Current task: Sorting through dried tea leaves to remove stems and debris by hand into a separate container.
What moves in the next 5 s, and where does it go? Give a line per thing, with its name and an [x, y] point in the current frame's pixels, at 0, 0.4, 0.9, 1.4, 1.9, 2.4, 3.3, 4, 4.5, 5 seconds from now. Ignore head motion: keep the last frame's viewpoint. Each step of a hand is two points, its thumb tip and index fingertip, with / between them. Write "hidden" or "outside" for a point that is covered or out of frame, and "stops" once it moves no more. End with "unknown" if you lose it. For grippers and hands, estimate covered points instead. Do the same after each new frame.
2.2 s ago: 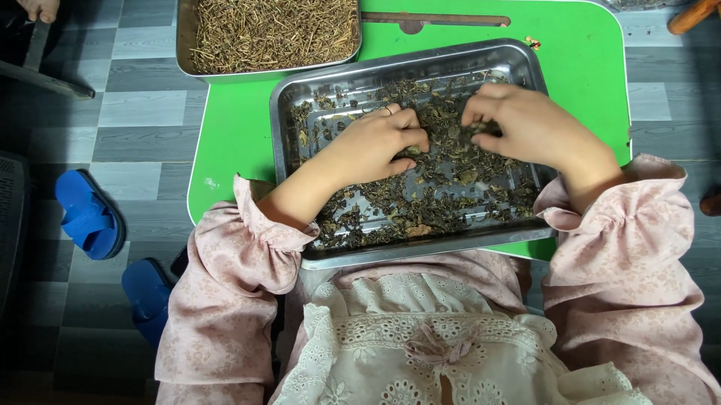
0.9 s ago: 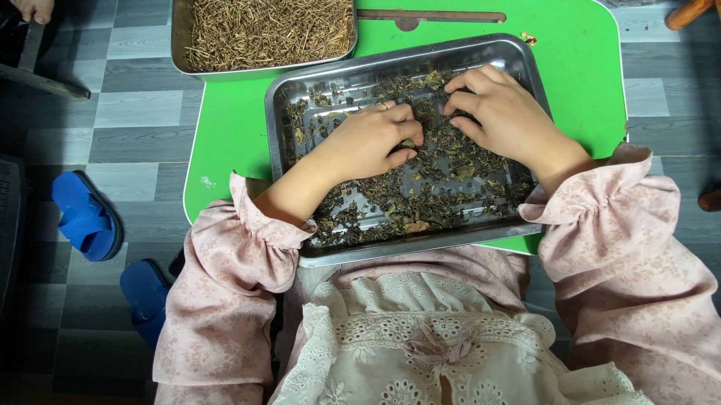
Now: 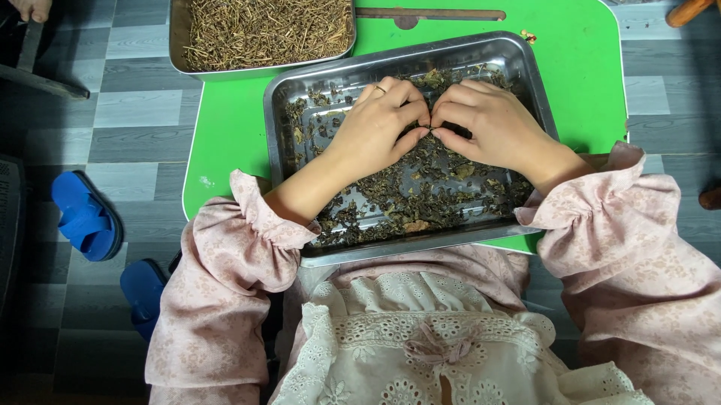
left hand: [427, 134]/[424, 121] [417, 133]/[425, 113] [424, 137]/[424, 126] [422, 129]/[424, 124] [422, 128]/[421, 124] [421, 122]/[417, 122] [424, 128]/[422, 127] [427, 129]/[425, 123] [429, 130]/[427, 125] [306, 36]/[304, 37]
right hand: [435, 132]/[437, 124] [437, 128]/[440, 122] [438, 130]/[439, 123] [438, 131]/[441, 122] [439, 130]/[438, 121] [437, 133]/[438, 124] [439, 124]/[441, 120] [437, 124]/[439, 120] [435, 127]/[439, 120] [444, 116]/[448, 113]

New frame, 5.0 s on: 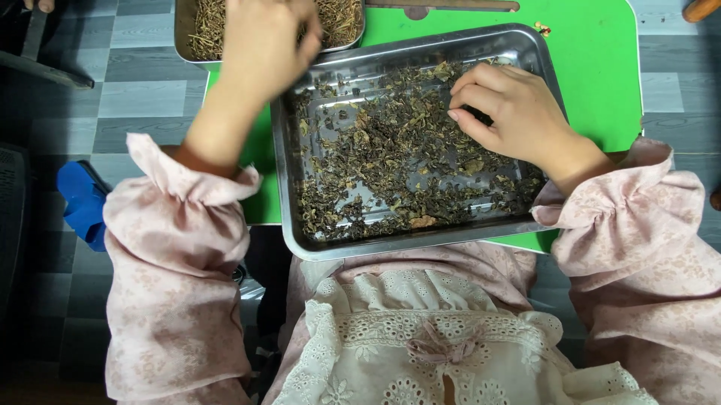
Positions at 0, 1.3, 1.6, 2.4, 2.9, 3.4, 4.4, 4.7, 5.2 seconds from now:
loose dried tea leaves: [411, 152] [411, 152] [411, 152] [420, 162] [416, 168] stops
left hand: [312, 26]/[309, 27] [323, 132]/[315, 107] [309, 119]/[303, 109] [384, 170]/[394, 127] [416, 122]/[439, 104] [425, 118]/[435, 111] [419, 103]/[428, 82] stops
right hand: [452, 110]/[456, 107] [452, 112]/[457, 112] [453, 112]/[457, 112] [454, 114]/[458, 113] [453, 116]/[455, 111] [450, 123]/[447, 121] [428, 113]/[434, 96] [429, 116]/[433, 94] [432, 106]/[431, 93]

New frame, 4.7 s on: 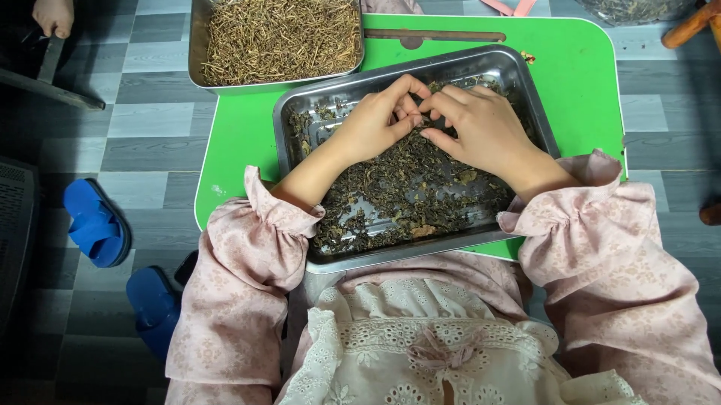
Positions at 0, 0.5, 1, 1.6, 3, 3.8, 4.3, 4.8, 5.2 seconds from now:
left hand: [417, 122]/[427, 102] [415, 125]/[428, 104] [421, 120]/[428, 117] [416, 116]/[420, 118] [422, 122]/[410, 131] [419, 118]/[408, 128] [415, 121]/[416, 126] stops
right hand: [425, 133]/[429, 112] [429, 124]/[428, 112] [431, 120]/[425, 110] [436, 115]/[437, 109] [431, 117]/[426, 112] stops

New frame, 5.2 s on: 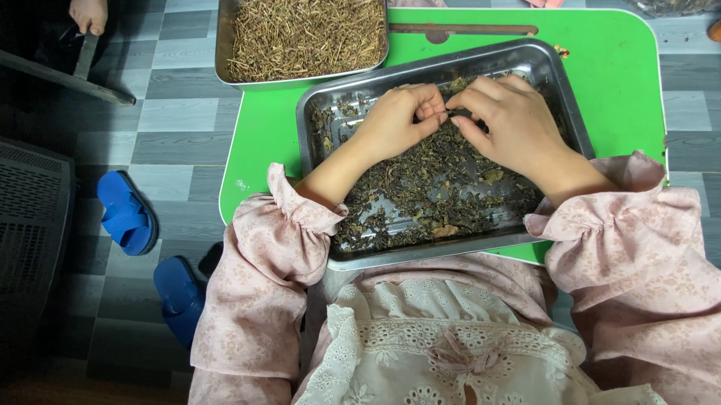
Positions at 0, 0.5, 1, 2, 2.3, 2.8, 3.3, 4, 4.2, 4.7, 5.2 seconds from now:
left hand: [440, 120]/[441, 121] [441, 121]/[439, 125] [427, 110]/[435, 115] [408, 106]/[410, 97] [413, 113]/[420, 109] [430, 121]/[433, 121] [438, 116]/[443, 119] [445, 123]/[448, 124] [438, 127]/[435, 126] [420, 120]/[432, 118] [420, 115]/[426, 86]
right hand: [455, 118]/[451, 107] [455, 118]/[459, 111] [454, 123]/[458, 118] [459, 127]/[448, 110] [456, 131]/[450, 119] [452, 134]/[449, 117] [455, 121]/[459, 117] [455, 121]/[462, 123] [457, 121]/[460, 120] [460, 139]/[453, 122] [467, 115]/[447, 80]

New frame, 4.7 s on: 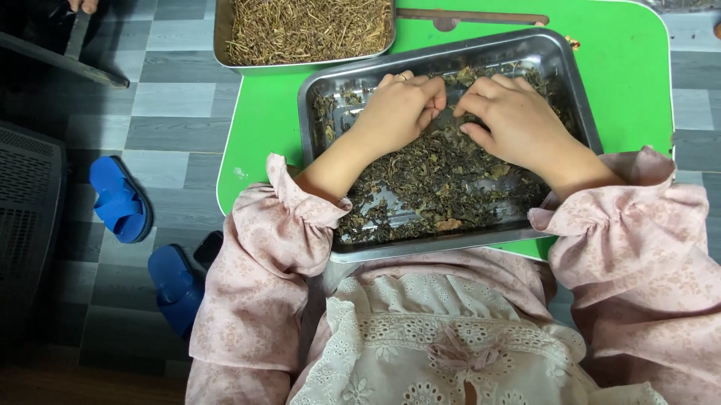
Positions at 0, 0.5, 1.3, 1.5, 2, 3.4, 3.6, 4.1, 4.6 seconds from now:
left hand: [424, 111]/[436, 109] [423, 106]/[430, 76] [435, 99]/[452, 75] [421, 107]/[452, 98] [409, 103]/[447, 67] [417, 98]/[422, 96] [421, 98]/[430, 97] [411, 91]/[432, 89] [425, 100]/[437, 91]
right hand: [464, 131]/[457, 114] [472, 107]/[453, 71] [463, 111]/[467, 87] [472, 105]/[471, 85] [471, 113]/[454, 67] [453, 137]/[442, 125] [467, 114]/[460, 103] [437, 155]/[422, 146] [468, 105]/[454, 88]

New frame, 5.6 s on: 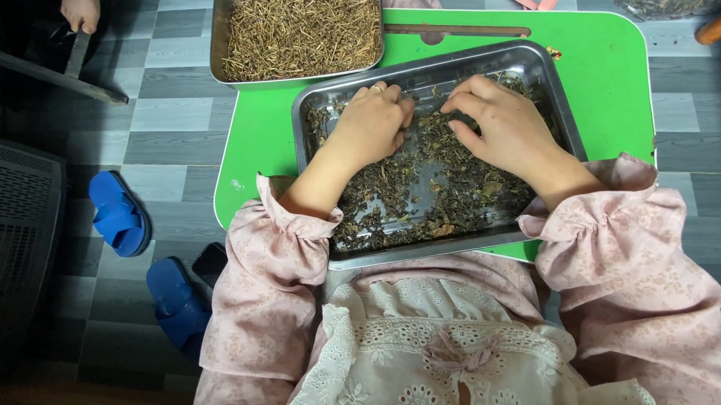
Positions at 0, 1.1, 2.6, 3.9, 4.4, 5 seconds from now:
loose dried tea leaves: [437, 173] [437, 173] [437, 173] [466, 137] [475, 138] [482, 129]
left hand: [398, 135]/[402, 125] [430, 124]/[427, 126] [422, 121]/[426, 117] [418, 73]/[418, 67] [414, 62]/[418, 32] [419, 69]/[426, 36]
right hand: [452, 124]/[446, 111] [442, 129]/[442, 117] [446, 128]/[444, 118] [401, 219]/[359, 182] [374, 246]/[342, 238] [404, 218]/[374, 204]

